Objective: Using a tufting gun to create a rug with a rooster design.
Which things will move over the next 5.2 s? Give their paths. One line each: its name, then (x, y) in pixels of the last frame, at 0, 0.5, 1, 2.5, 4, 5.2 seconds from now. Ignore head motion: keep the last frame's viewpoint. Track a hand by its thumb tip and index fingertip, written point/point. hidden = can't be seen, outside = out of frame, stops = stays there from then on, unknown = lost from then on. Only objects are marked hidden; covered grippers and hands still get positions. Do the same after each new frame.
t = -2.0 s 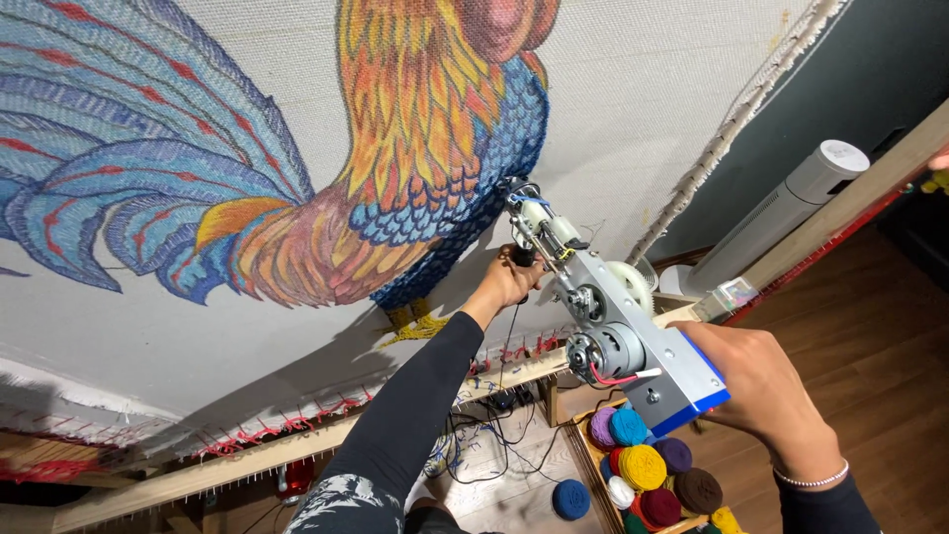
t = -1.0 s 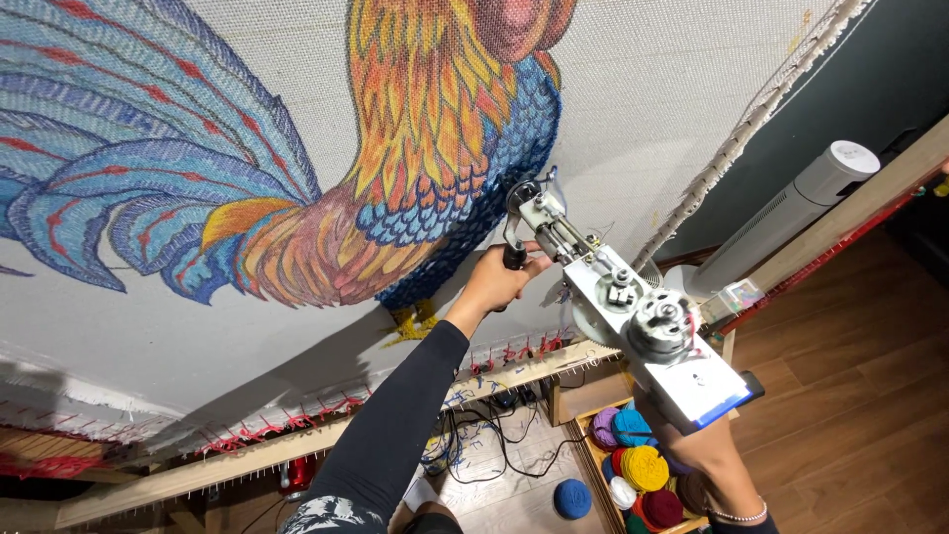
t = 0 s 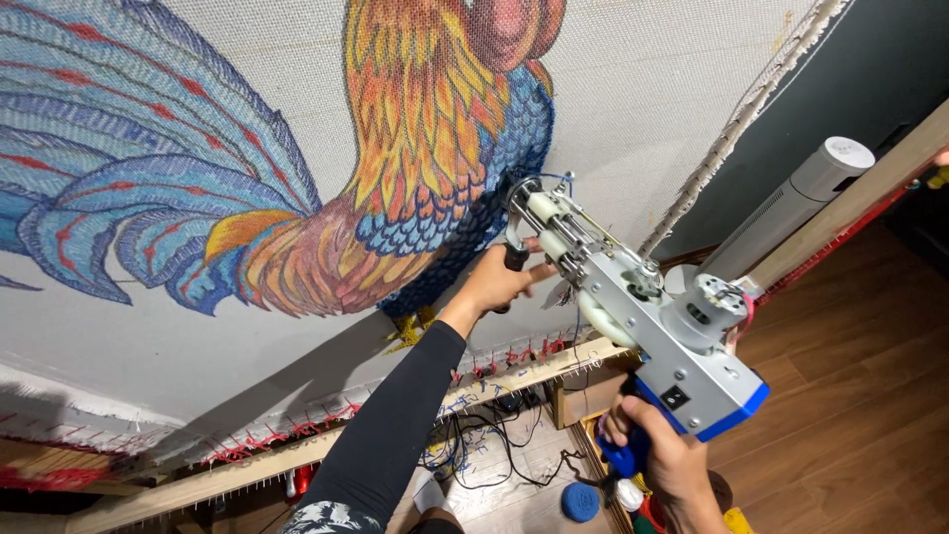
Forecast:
silver and blue tufting gun: (645, 319) (727, 348) (705, 348) (602, 324) (595, 313) (690, 329)
left hand: (554, 269)/(544, 263) (605, 292)/(611, 292) (575, 306)/(587, 305) (490, 279)/(469, 288) (499, 261)/(493, 272) (574, 280)/(586, 287)
right hand: (626, 401)/(616, 394) (741, 453)/(700, 398) (720, 453)/(684, 398) (591, 409)/(570, 396) (573, 401)/(566, 389) (705, 434)/(688, 396)

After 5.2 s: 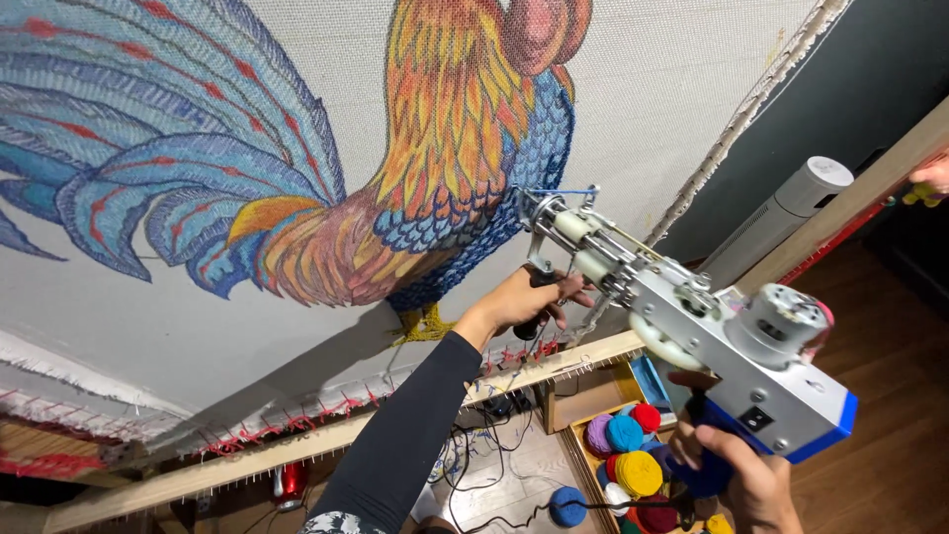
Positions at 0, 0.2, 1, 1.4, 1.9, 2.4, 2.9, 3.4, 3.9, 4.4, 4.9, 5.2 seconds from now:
silver and blue tufting gun: (690, 329) (713, 330) (695, 345) (656, 340) (652, 339) (651, 336) (652, 336) (614, 314) (598, 302) (610, 298) (617, 304) (620, 302)
left hand: (580, 280)/(589, 288) (587, 277)/(598, 285) (509, 247)/(504, 245) (557, 306)/(556, 282) (550, 307)/(551, 310) (545, 310)/(540, 315) (542, 310)/(538, 315) (518, 280)/(516, 283) (510, 263)/(480, 278) (518, 259)/(499, 279) (531, 252)/(523, 269) (536, 247)/(533, 262)
right hand: (703, 429)/(686, 394) (722, 437)/(695, 388) (708, 457)/(683, 399) (675, 449)/(636, 398) (669, 443)/(629, 395) (662, 438)/(623, 394) (662, 440)/(621, 397) (611, 403)/(578, 372) (588, 381)/(576, 374) (596, 386)/(583, 374) (604, 389)/(596, 376) (616, 394)/(610, 377)

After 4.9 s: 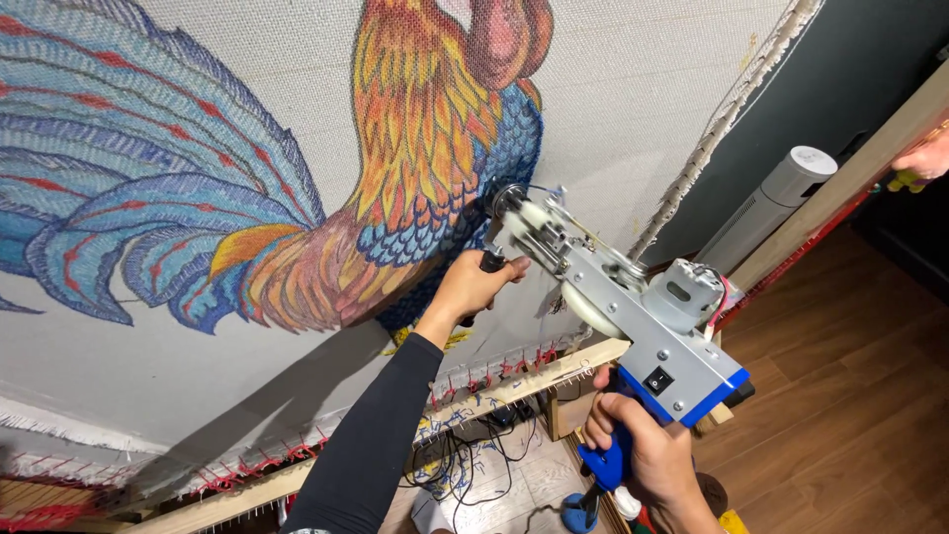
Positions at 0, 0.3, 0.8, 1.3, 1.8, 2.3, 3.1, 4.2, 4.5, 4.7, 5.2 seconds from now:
silver and blue tufting gun: (615, 309) (619, 306) (688, 325) (729, 332) (706, 334) (694, 331) (671, 320) (643, 302) (642, 300) (649, 302) (743, 334)
left hand: (526, 261)/(519, 278) (531, 256)/(529, 270) (579, 285)/(586, 288) (594, 289)/(605, 281) (572, 307)/(577, 313) (561, 312)/(562, 321) (555, 301)/(540, 313) (542, 265)/(521, 278) (547, 261)/(525, 278) (544, 263)/(547, 261) (609, 289)/(617, 294)
right hand: (608, 396)/(599, 384) (621, 400)/(614, 382) (703, 427)/(696, 395) (747, 438)/(726, 405) (732, 437)/(707, 387) (719, 432)/(679, 388) (691, 422)/(649, 382) (639, 391)/(628, 378) (653, 395)/(651, 376) (669, 413)/(672, 392) (761, 437)/(729, 388)

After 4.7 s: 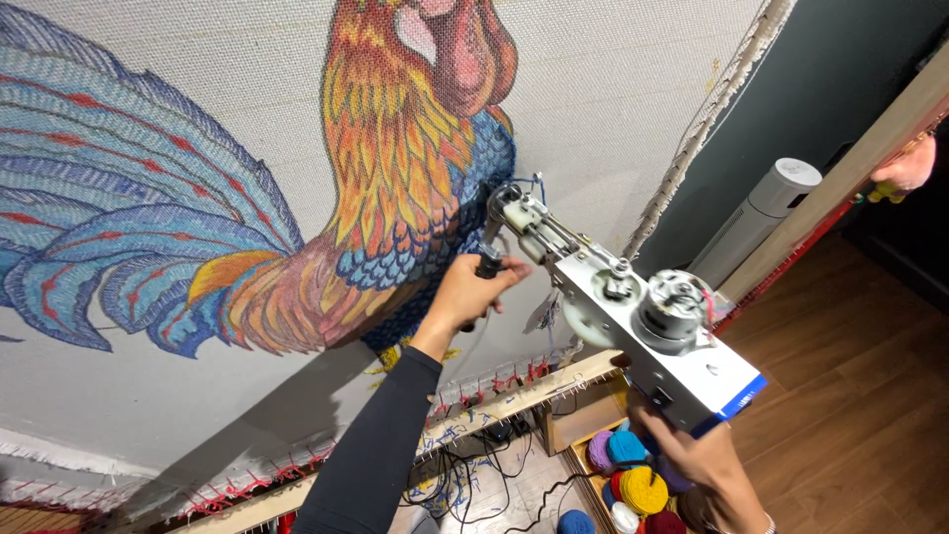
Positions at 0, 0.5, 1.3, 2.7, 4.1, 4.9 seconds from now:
silver and blue tufting gun: (623, 307) (712, 335) (740, 347) (656, 338) (588, 325) (597, 315)
left hand: (518, 271)/(522, 270) (581, 295)/(591, 300) (502, 224)/(509, 225) (554, 328)/(544, 333) (486, 293)/(465, 309) (504, 275)/(492, 293)
right hand: (648, 417)/(651, 396) (732, 436)/(702, 389) (760, 453)/(731, 401) (689, 437)/(646, 394) (579, 413)/(560, 401) (594, 404)/(584, 392)

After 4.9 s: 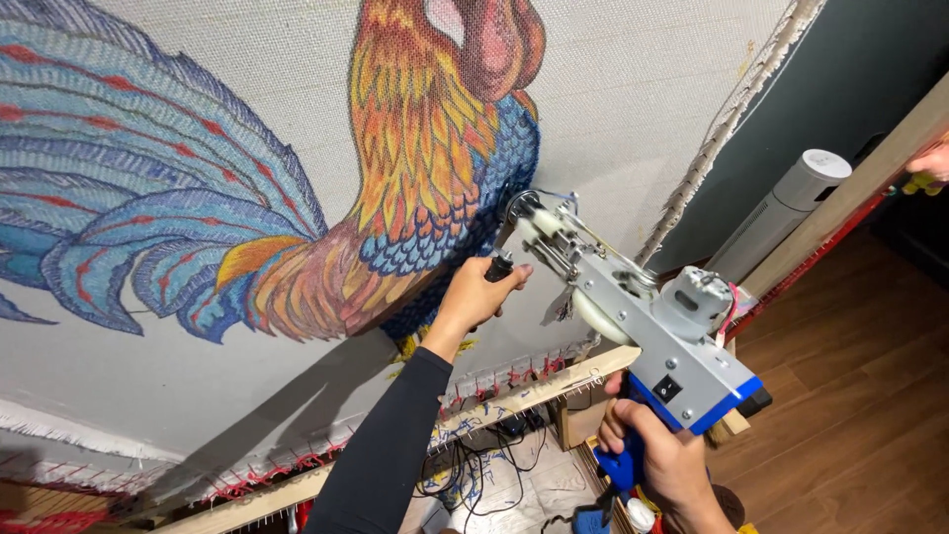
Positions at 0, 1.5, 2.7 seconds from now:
silver and blue tufting gun: (626, 313) (496, 355) (400, 433)
left hand: (530, 270)/(517, 288) (426, 384)/(438, 386) (339, 451)/(347, 448)
right hand: (623, 403)/(612, 390) (549, 253)/(547, 249) (544, 246)/(549, 255)

